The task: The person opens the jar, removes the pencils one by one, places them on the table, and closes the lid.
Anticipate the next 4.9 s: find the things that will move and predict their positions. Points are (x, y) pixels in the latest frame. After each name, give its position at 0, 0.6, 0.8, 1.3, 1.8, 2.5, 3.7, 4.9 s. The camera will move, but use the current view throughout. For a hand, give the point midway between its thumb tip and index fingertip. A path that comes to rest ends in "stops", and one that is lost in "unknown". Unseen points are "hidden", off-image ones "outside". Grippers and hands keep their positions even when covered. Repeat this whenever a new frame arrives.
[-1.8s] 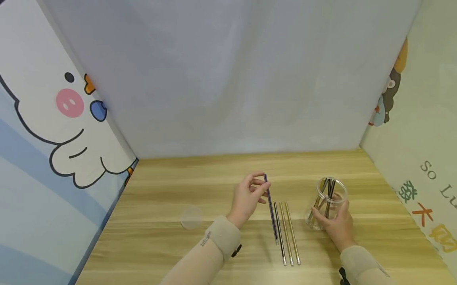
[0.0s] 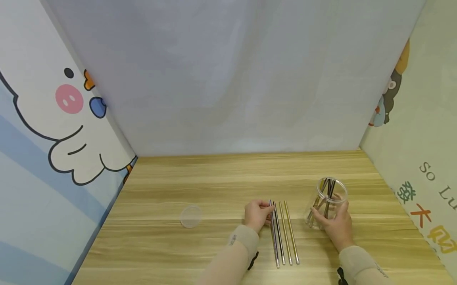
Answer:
left hand: (268, 203) (267, 205) (266, 205) (266, 206) (266, 206) (265, 205) (265, 201) (276, 178)

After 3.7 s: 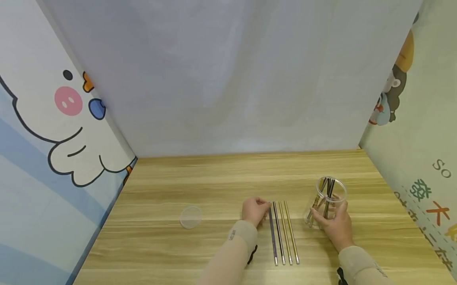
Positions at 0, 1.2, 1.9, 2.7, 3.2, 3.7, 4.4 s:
left hand: (265, 201) (276, 178) (296, 181) (317, 191) (321, 195) (324, 197) (327, 195)

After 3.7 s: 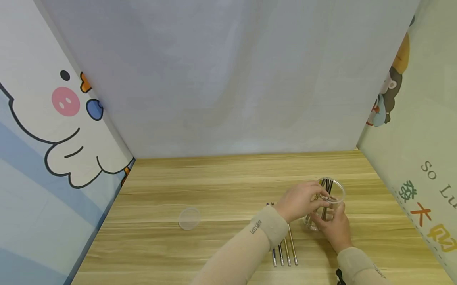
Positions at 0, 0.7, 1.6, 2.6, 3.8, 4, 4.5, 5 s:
red pencil: hidden hidden (329, 197) (320, 183) (284, 191) (280, 196) (270, 210) (264, 224)
left hand: (320, 197) (324, 195) (319, 179) (304, 165) (272, 167) (269, 169) (260, 180) (257, 192)

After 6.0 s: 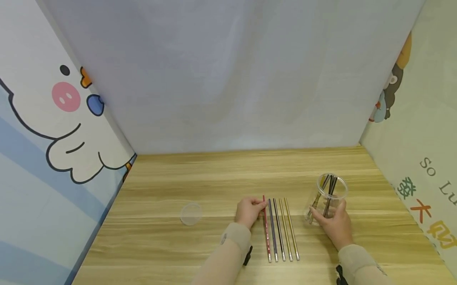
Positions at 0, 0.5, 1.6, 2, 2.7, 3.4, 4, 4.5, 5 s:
left hand: (262, 200) (263, 202) (262, 204) (262, 202) (264, 185) (289, 176) (312, 175) (316, 176) (316, 171)

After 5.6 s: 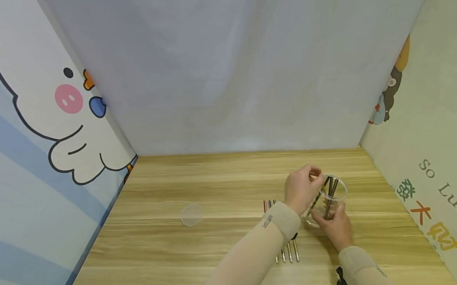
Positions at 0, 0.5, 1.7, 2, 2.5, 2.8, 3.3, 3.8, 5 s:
yellow pencil: (322, 195) (322, 188) (309, 169) (304, 165) (291, 162) (282, 171) (269, 191) (265, 205) (258, 231)
left hand: (313, 172) (309, 164) (282, 149) (276, 146) (261, 145) (252, 151) (241, 167) (242, 179) (253, 195)

